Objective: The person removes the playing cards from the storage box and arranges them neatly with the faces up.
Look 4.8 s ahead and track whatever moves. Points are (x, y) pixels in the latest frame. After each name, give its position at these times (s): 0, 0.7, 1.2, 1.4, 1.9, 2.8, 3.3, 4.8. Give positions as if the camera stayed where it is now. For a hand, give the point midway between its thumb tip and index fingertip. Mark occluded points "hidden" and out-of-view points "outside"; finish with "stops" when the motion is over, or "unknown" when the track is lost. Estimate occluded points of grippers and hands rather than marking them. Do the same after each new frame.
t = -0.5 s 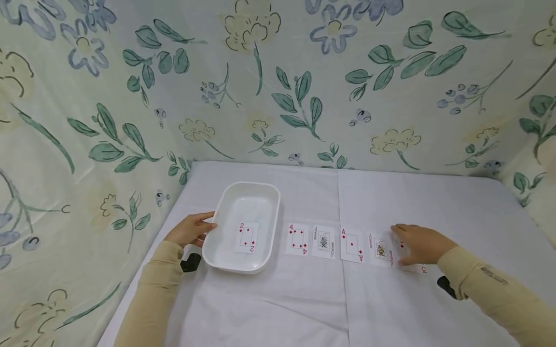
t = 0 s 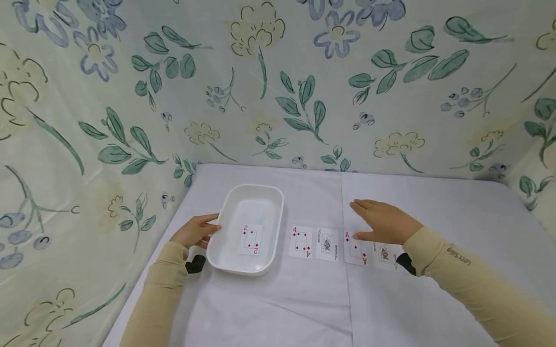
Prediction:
two of diamonds playing card: (251, 240) (251, 240) (251, 240) (251, 240) hidden hidden hidden (250, 226)
right hand: (357, 222) (259, 220) (246, 237) (246, 242) (248, 247) (249, 242) (248, 239) (256, 224)

